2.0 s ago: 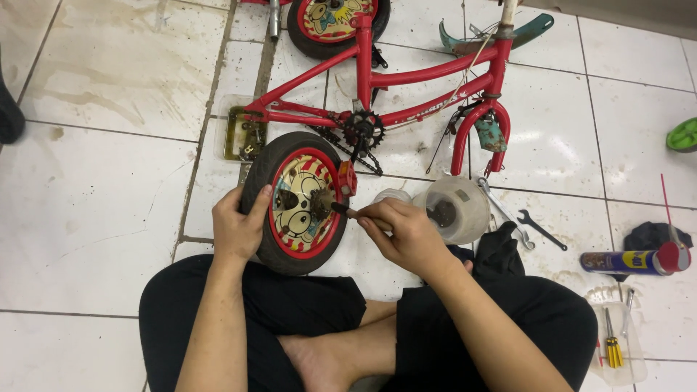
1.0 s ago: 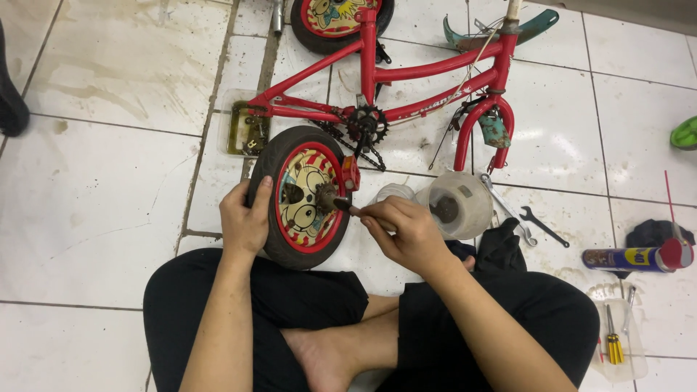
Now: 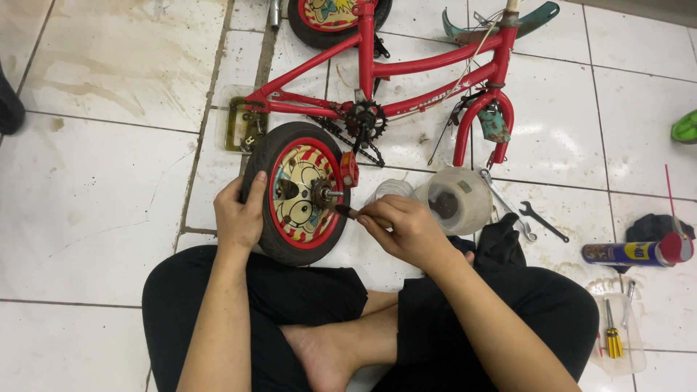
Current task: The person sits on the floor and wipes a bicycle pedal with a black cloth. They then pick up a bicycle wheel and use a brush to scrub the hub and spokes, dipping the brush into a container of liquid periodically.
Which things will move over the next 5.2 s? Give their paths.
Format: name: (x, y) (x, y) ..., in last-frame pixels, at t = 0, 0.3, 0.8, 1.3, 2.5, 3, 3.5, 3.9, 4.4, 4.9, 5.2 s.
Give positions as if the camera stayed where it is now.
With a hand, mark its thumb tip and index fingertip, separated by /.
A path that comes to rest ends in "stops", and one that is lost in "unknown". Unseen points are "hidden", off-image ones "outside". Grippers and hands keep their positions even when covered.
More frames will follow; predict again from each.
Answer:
paintbrush with wooden handle: (353, 213) (354, 216) (348, 204) (354, 217) (348, 215) (346, 207) (349, 214) (347, 212) (351, 209) (357, 188) (363, 191)
right hand: (361, 215)/(358, 212) (363, 215)/(361, 212) (360, 212)/(355, 208) (362, 212)/(360, 213) (357, 215)/(356, 214) (357, 215)/(353, 210) (357, 219)/(352, 215) (353, 219)/(352, 214) (362, 210)/(359, 208) (371, 189)/(365, 188) (378, 190)/(370, 189)

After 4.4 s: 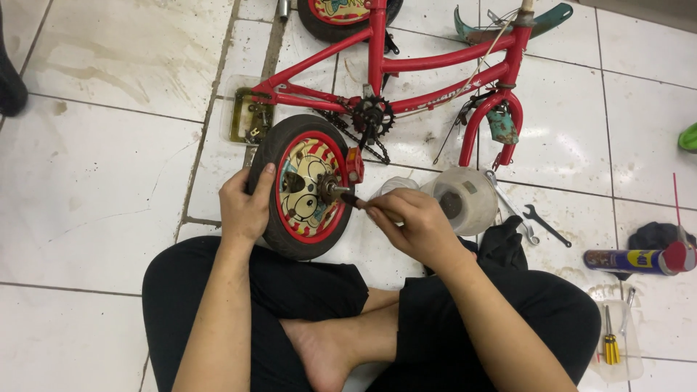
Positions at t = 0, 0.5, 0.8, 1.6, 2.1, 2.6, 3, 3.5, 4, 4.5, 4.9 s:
paintbrush with wooden handle: (360, 204) (367, 183) (372, 186) (351, 209) (354, 208) (359, 198) (356, 207) (362, 199) (363, 200) (364, 197) (361, 204)
right hand: (371, 205)/(368, 203) (380, 184)/(374, 183) (387, 185)/(379, 184) (364, 216)/(359, 208) (368, 213)/(363, 205) (369, 206)/(365, 198) (372, 208)/(366, 202) (375, 202)/(371, 195) (377, 200)/(371, 196) stops

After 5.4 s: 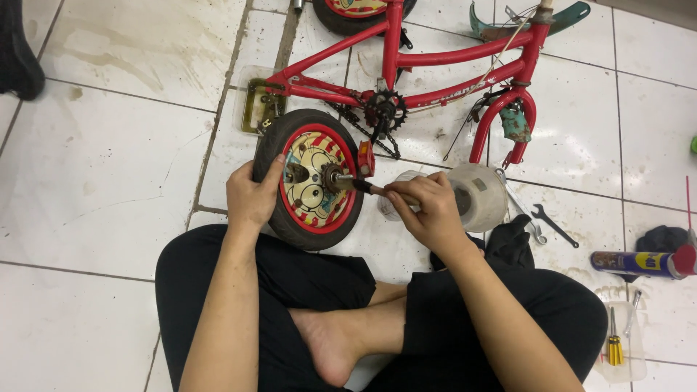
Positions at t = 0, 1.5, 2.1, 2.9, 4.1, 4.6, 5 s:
small bicycle wheel with red rim, cartoon disc and sprocket: (308, 180) (312, 180) (312, 182) (321, 181) stops
paintbrush with wooden handle: (375, 189) (385, 172) (391, 178) (392, 211) (388, 206) stops
left hand: (287, 158)/(278, 183) (302, 168)/(282, 184) (290, 156)/(282, 176) (301, 173)/(286, 174) stops
right hand: (388, 189)/(385, 186) (400, 165)/(393, 169) (405, 173)/(401, 176) (404, 218)/(398, 209) (406, 204)/(396, 201) stops

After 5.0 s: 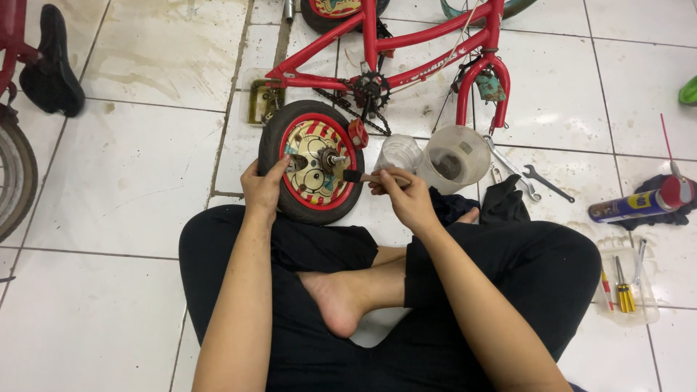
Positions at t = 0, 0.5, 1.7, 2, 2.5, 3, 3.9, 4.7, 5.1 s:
right hand: (382, 173)/(374, 172) (384, 173)/(375, 168) (384, 173)/(376, 169) (377, 178)/(370, 175) (384, 174)/(377, 172) (381, 175)/(374, 175) (381, 175)/(373, 175) (375, 182)/(367, 180) (366, 185)/(360, 179)

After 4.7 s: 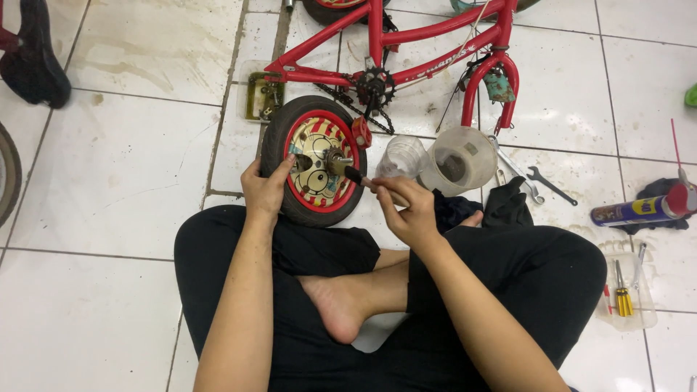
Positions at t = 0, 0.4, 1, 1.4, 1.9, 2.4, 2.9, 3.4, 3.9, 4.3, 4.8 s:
paintbrush with wooden handle: (366, 182) (360, 181) (367, 184) (359, 174) (359, 185) (353, 183) (356, 170) (354, 183) (365, 151) (366, 143) (361, 178)
right hand: (381, 184)/(373, 181) (372, 186)/(365, 180) (374, 179)/(369, 178) (367, 181)/(360, 174) (365, 186)/(359, 183) (359, 188)/(353, 183) (363, 181)/(359, 174) (363, 183)/(355, 180) (369, 144)/(368, 146) (370, 130)/(370, 138) (371, 180)/(364, 175)

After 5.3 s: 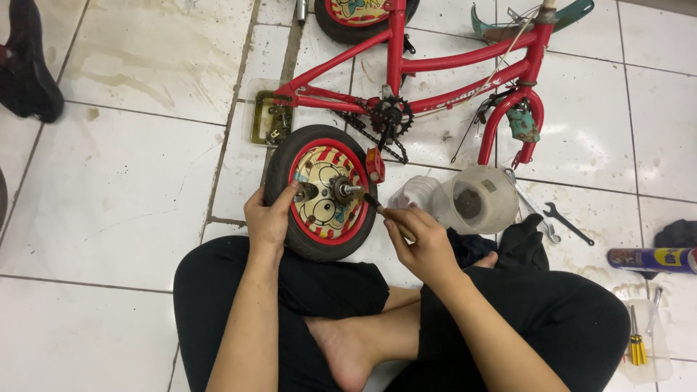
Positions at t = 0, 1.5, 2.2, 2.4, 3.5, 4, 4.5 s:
small bicycle wheel with red rim, cartoon disc and sprocket: (321, 193) (321, 192) (334, 200) (336, 203) stops
paintbrush with wooden handle: (381, 209) (388, 210) (385, 197) (393, 206) (408, 227) (395, 233) (403, 228)
left hand: (304, 180)/(294, 190) (306, 184)/(294, 190) (307, 187)/(299, 190) (299, 188)/(297, 195) (297, 209)/(296, 226) (302, 207)/(300, 222) (304, 208)/(302, 223)
right hand: (388, 219)/(383, 211) (395, 209)/(390, 210) (393, 198)/(389, 194) (396, 215)/(392, 208) (419, 231)/(410, 227) (405, 234)/(395, 232) (410, 229)/(401, 228)

